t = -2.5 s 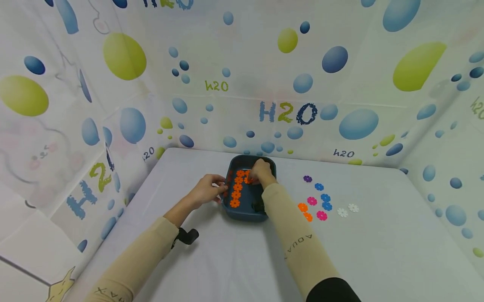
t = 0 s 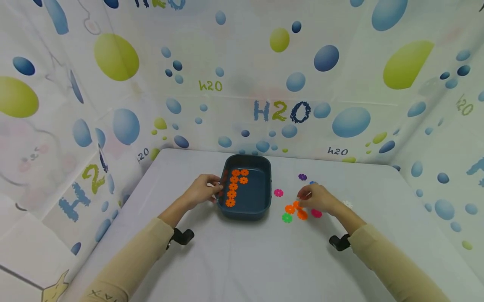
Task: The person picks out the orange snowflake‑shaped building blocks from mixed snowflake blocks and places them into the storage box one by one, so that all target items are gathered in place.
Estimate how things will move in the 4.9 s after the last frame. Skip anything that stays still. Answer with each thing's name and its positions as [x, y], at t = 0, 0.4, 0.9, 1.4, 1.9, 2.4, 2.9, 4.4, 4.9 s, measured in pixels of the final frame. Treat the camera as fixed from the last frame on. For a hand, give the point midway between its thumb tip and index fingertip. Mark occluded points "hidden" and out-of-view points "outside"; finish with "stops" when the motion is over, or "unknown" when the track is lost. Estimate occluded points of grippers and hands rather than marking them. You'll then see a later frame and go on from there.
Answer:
orange snowflake block: [297, 205] [297, 205] [298, 205] [298, 204] [299, 204] [297, 198] [286, 190] [247, 179] [244, 182]
right hand: [292, 201] [293, 204] [293, 205] [294, 205] [295, 203] [293, 196] [282, 188] [243, 176] [240, 178]

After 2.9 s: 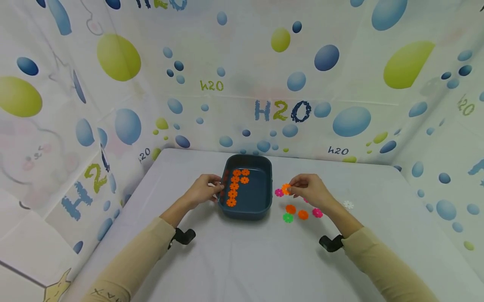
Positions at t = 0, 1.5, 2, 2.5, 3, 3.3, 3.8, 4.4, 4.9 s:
orange snowflake block: [287, 190] [248, 179] [245, 181] [243, 188] stops
right hand: [283, 188] [244, 176] [241, 178] [238, 182] [239, 183] [239, 182] [240, 181] [265, 177] [286, 190]

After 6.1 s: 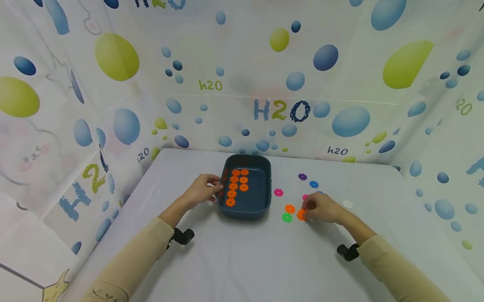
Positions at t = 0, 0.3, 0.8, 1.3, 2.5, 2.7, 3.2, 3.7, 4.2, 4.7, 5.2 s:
orange snowflake block: [302, 215] [300, 208] [282, 194] [255, 186] [241, 194] stops
right hand: [297, 213] [295, 206] [277, 193] [251, 184] [238, 193] [238, 191] [250, 185] [270, 189] [286, 202] [283, 208] [284, 208]

